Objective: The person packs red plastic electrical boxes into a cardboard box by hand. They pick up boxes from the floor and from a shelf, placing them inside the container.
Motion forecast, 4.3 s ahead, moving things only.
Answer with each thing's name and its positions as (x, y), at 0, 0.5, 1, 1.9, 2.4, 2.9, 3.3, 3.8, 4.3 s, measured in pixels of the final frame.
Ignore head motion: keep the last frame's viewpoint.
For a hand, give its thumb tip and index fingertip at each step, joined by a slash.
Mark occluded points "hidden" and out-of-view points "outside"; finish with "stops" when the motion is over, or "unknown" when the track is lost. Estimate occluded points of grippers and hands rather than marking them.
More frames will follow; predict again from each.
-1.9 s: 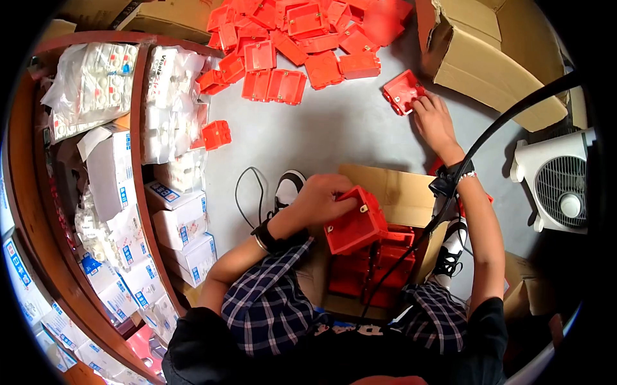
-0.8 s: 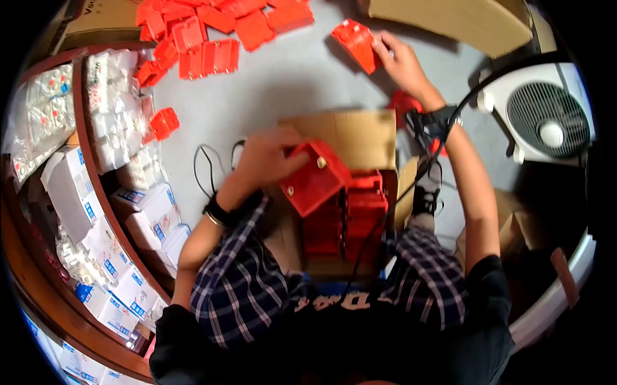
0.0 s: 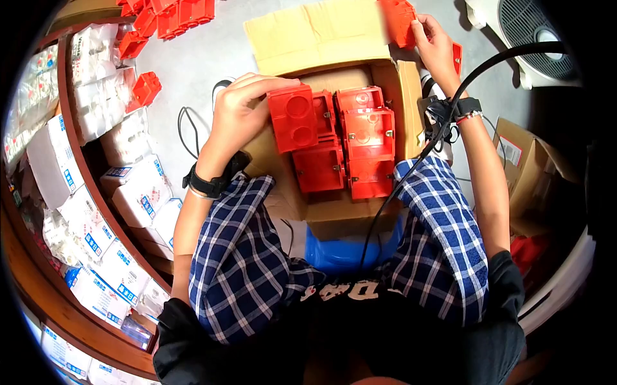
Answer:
red plastic electrical box: (292, 118) (304, 115) (311, 114) (294, 116) (310, 121) (314, 119) (314, 119) (293, 109) (293, 109)
left hand: (276, 93)/(292, 81) (297, 99)/(308, 87) (309, 100)/(312, 81) (340, 107)/(327, 107) (340, 97)/(327, 98) (341, 89)/(330, 89) (346, 92)/(340, 83) (350, 154)/(352, 150) (363, 136)/(361, 127)

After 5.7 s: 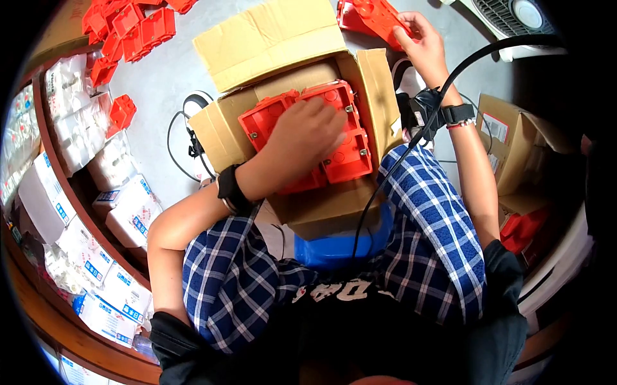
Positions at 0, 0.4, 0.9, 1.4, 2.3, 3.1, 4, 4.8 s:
red plastic electrical box: (380, 19) (400, 8) (401, 20) (363, 80) (381, 41) (382, 30) (374, 28) (337, 36)
red plastic electrical box: (331, 106) (325, 106) (288, 90) (289, 114) (311, 98) (319, 105) (315, 153) (315, 153)
left hand: (338, 132)/(338, 117) (318, 90)/(313, 75) (271, 73)/(283, 79) (277, 91)/(286, 103) (298, 84)/(298, 76) (312, 91)/(316, 83) (298, 101)/(295, 80) (295, 135)/(294, 93)
right hand: (394, 23)/(395, 15) (413, 29)/(416, 19) (426, 11)/(417, 4) (382, 55)/(371, 49) (399, 21)/(389, 19) (400, 10)/(392, 9) (400, 15)/(387, 10) (389, 7)/outside

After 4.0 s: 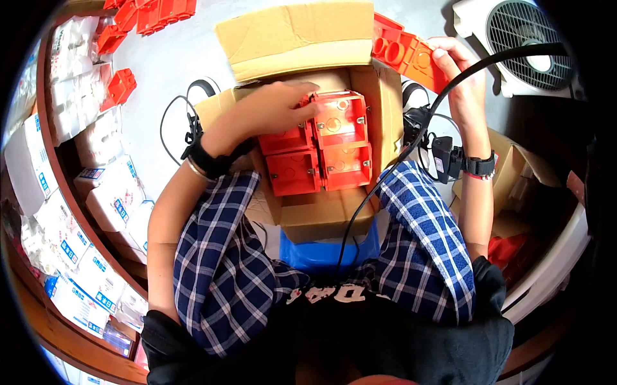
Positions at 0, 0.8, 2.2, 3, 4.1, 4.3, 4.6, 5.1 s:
red plastic electrical box: (411, 57) (383, 57) (295, 118) (274, 144) (265, 163) stops
red plastic electrical box: (177, 9) (177, 9) (177, 9) (177, 9) (192, 3) (182, 0) outside (269, 7)
red plastic electrical box: (150, 18) (150, 18) (150, 18) (150, 18) (178, 35) (173, 44) (166, 40) (196, 85)
left hand: (317, 108)/(315, 85) (306, 140)/(308, 98) (238, 91)/(253, 83) (198, 42)/(202, 36) (179, 18)/(173, 17) (166, 11)/(174, 10) (160, 4)/(170, 5) (191, 53)/(208, 43)
right hand: (433, 49)/(422, 41) (434, 44)/(417, 32) (323, 136)/(320, 124) (304, 136)/(287, 99) (299, 116)/(285, 101) (304, 105)/(290, 87) (332, 76)/(319, 61) (371, 85)/(382, 14)

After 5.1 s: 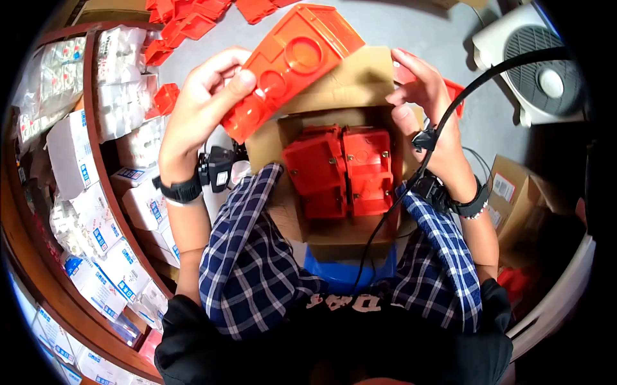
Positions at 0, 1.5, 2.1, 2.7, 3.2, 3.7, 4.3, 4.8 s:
red plastic electrical box: (314, 163) (314, 163) (312, 155) (315, 149) (317, 148) stops
red plastic electrical box: (313, 46) (372, 137) stops
red plastic electrical box: (255, 101) (363, 162) (371, 181) (329, 207) (329, 196) (328, 192) (330, 192) (322, 194)
left hand: (258, 75)/(267, 69) (371, 210)/(393, 208) (321, 141)/(333, 116) (320, 132)/(340, 112) (321, 124)/(338, 112) (317, 121)/(333, 107) (323, 119)/(336, 106) (321, 121)/(339, 103)
right hand: (389, 106)/(395, 50) (382, 191)/(362, 170) (395, 193)/(394, 182) (361, 211)/(352, 205) (360, 213)/(362, 206) (357, 210)/(361, 202) (358, 209)/(362, 202) (360, 209)/(356, 204)

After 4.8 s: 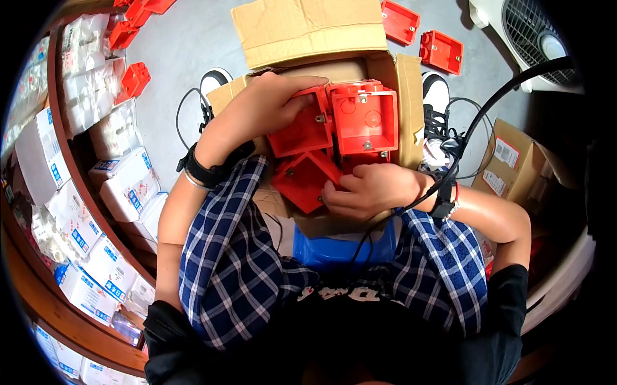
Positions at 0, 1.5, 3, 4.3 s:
red plastic electrical box: (301, 123) (300, 123) (298, 130) (300, 139)
red plastic electrical box: (442, 52) (442, 52) (442, 52) (449, 62)
left hand: (304, 97)/(326, 77) (299, 100)/(316, 86) (300, 105)/(315, 99) (347, 100)/(353, 88)
right hand: (348, 194)/(344, 189) (364, 156)/(359, 149) (403, 141)/(392, 133) (467, 69)/(459, 64)

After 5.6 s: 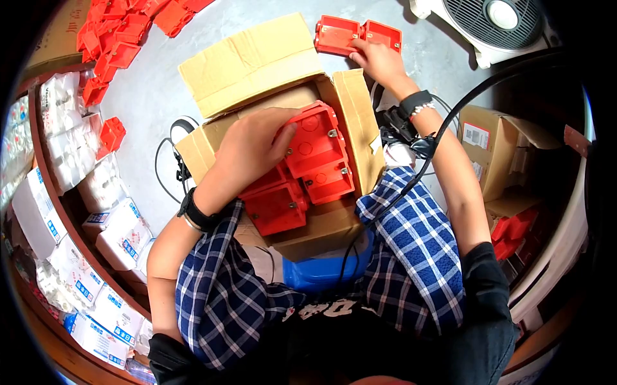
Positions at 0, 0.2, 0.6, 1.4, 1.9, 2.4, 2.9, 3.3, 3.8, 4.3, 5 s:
red plastic electrical box: (262, 171) (261, 173) (260, 176) (233, 186) stops
red plastic electrical box: (382, 38) (378, 56) (389, 48) (358, 187) (322, 181) (318, 181) (316, 216) (333, 239) stops
red plastic electrical box: (337, 36) (341, 31) (346, 40) (318, 55) stops
red plastic electrical box: (112, 134) (112, 134) (112, 134) (112, 134) (112, 134) (112, 134) (112, 134) (117, 133) (115, 115) (127, 90) (127, 87)
left hand: (291, 125)/(299, 111) (292, 125)/(301, 111) (291, 126)/(299, 110) (281, 123)/(283, 113) (282, 121)/(284, 113) (286, 124)/(288, 113) (150, 73)/(154, 64) (125, 124)/(115, 120) (115, 110)/(99, 95) (117, 81)/(98, 77) (116, 72)/(100, 72)
right hand: (351, 52)/(353, 41) (360, 41)/(359, 33) (384, 59)/(367, 39) (376, 217)/(360, 222) (329, 212)/(323, 210) (323, 212)/(305, 213) (330, 194)/(308, 195) (343, 168)/(346, 173) (327, 143)/(333, 150) (326, 136)/(340, 141) (345, 140)/(333, 136)

